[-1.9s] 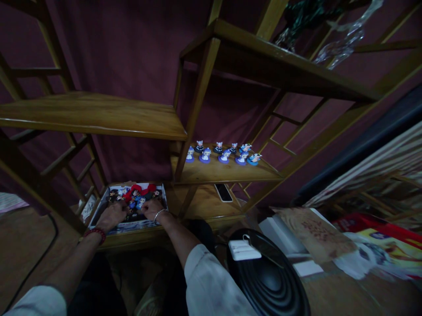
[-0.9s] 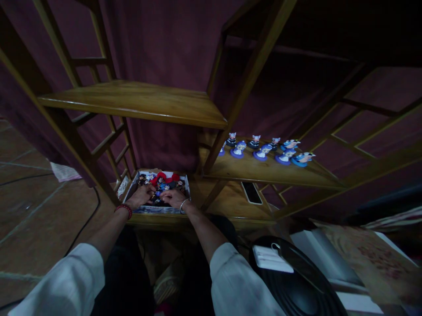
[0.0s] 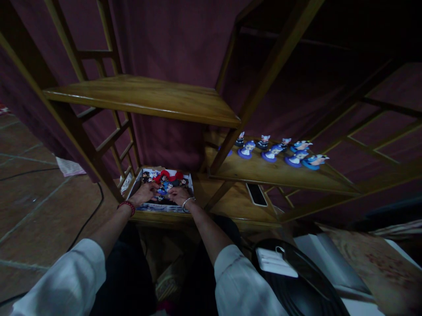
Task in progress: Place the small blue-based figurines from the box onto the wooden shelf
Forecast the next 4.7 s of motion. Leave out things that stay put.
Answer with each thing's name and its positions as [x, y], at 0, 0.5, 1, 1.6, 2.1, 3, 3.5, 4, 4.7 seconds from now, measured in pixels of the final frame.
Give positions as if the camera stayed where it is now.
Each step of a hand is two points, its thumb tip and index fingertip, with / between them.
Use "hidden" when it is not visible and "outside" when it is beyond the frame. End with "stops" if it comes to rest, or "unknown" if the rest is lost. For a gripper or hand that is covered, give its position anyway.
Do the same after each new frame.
left hand: [156, 193]/[160, 188] [160, 188]/[163, 189] [162, 189]/[163, 190] [160, 190]/[162, 191] [154, 200]/[157, 196] unknown
right hand: [169, 196]/[166, 194] [167, 198]/[163, 191] [170, 194]/[167, 190] [169, 193]/[169, 190] [174, 190]/[171, 186] [169, 195]/[168, 192] [170, 197]/[170, 195] [169, 200]/[169, 195] [174, 193]/[173, 192]

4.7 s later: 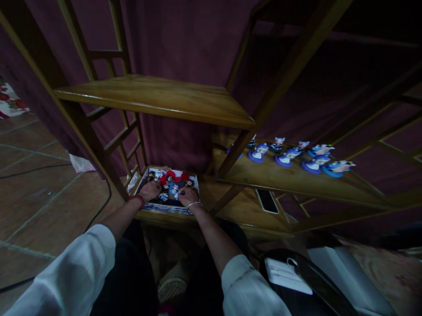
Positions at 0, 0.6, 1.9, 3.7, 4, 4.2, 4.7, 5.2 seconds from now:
left hand: [160, 189]/[161, 192] [160, 187]/[164, 185] [156, 184]/[159, 179] [178, 198]/[181, 188] unknown
right hand: [180, 195]/[178, 193] [180, 195]/[178, 193] [184, 192]/[182, 189] [186, 187]/[186, 181] stops

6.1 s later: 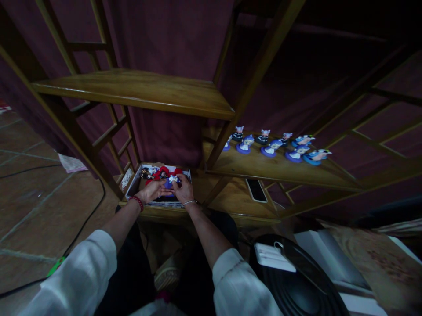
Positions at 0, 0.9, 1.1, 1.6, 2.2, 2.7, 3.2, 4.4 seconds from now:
small white figurine with a round blue base: [171, 181] [169, 182] [169, 182] [169, 183] [168, 183] [169, 184] [169, 183] [172, 206]
left hand: [168, 181]/[171, 182] [165, 179]/[167, 179] [165, 179]/[168, 178] [164, 177]/[167, 179] [163, 176]/[168, 179] [163, 175]/[167, 179] [166, 187]/[168, 182] [167, 215]/[175, 199]
right hand: [175, 182]/[176, 176] [174, 183]/[171, 176] [174, 183]/[171, 176] [172, 183]/[172, 178] [172, 184]/[170, 179] [170, 184]/[169, 180] [171, 185]/[170, 180] [176, 208]/[171, 200]

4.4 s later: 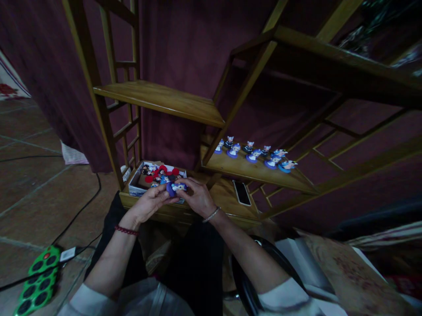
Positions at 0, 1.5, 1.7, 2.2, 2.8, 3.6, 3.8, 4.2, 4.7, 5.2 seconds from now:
small white figurine with a round blue base: [175, 188] [175, 192] [175, 194] [180, 193] [177, 194] [191, 189] [195, 191] [207, 197] [222, 196] [241, 182]
left hand: [171, 193]/[177, 184] [174, 200]/[181, 189] [174, 201]/[180, 191] [178, 199]/[184, 190] [176, 200]/[183, 191] [188, 197]/[191, 185] [190, 197]/[195, 188] [203, 202]/[208, 194] [219, 200]/[221, 191] [237, 189]/[238, 181]
right hand: [178, 189]/[174, 183] [177, 194]/[171, 189] [178, 196]/[171, 192] [180, 194]/[177, 188] [180, 196]/[173, 191] [193, 193]/[188, 184] [197, 194]/[192, 184] [208, 199]/[201, 191] [222, 198]/[217, 184] [244, 193]/[246, 174]

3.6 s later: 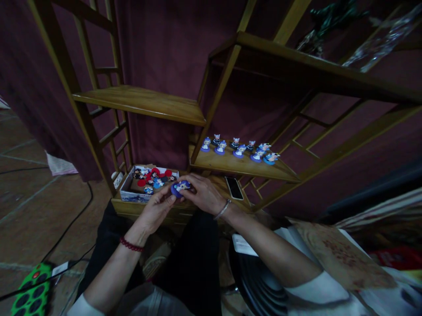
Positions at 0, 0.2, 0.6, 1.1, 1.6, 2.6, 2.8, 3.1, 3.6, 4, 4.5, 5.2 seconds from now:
small white figurine with a round blue base: [179, 187] [182, 189] [192, 194] [204, 191] [219, 177] [233, 168] [234, 165] [229, 161] [215, 155] [210, 155] stops
left hand: [177, 195]/[179, 183] [179, 195]/[183, 186] [191, 198]/[196, 190] [206, 195]/[208, 187] [222, 183]/[223, 176] [238, 173]/[235, 167] [235, 173]/[231, 165] [228, 176]/[231, 165] [218, 173]/[220, 160] [215, 169]/[214, 159] [213, 169]/[212, 160] [212, 169]/[211, 159]
right hand: [181, 191]/[176, 183] [185, 191]/[180, 182] [195, 195]/[189, 189] [209, 193]/[203, 180] [229, 186]/[230, 168] [238, 176]/[241, 162] [238, 173]/[241, 161] [232, 168]/[235, 155] [218, 162]/[221, 150] [214, 161]/[216, 152] [213, 161]/[215, 155] [212, 161]/[215, 155]

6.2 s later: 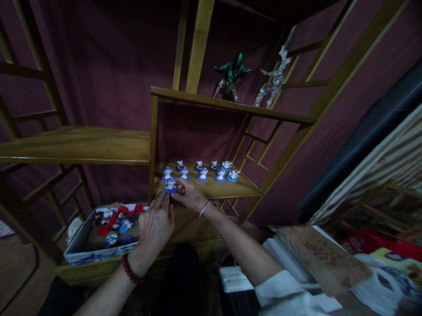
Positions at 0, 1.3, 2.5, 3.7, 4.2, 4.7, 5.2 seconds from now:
left hand: [170, 205]/[170, 193] [156, 231]/[166, 210] [102, 240]/[105, 238] unknown
right hand: [172, 195]/[172, 181] [165, 212]/[163, 209] [125, 235]/[122, 232] [123, 236]/[122, 234] stops

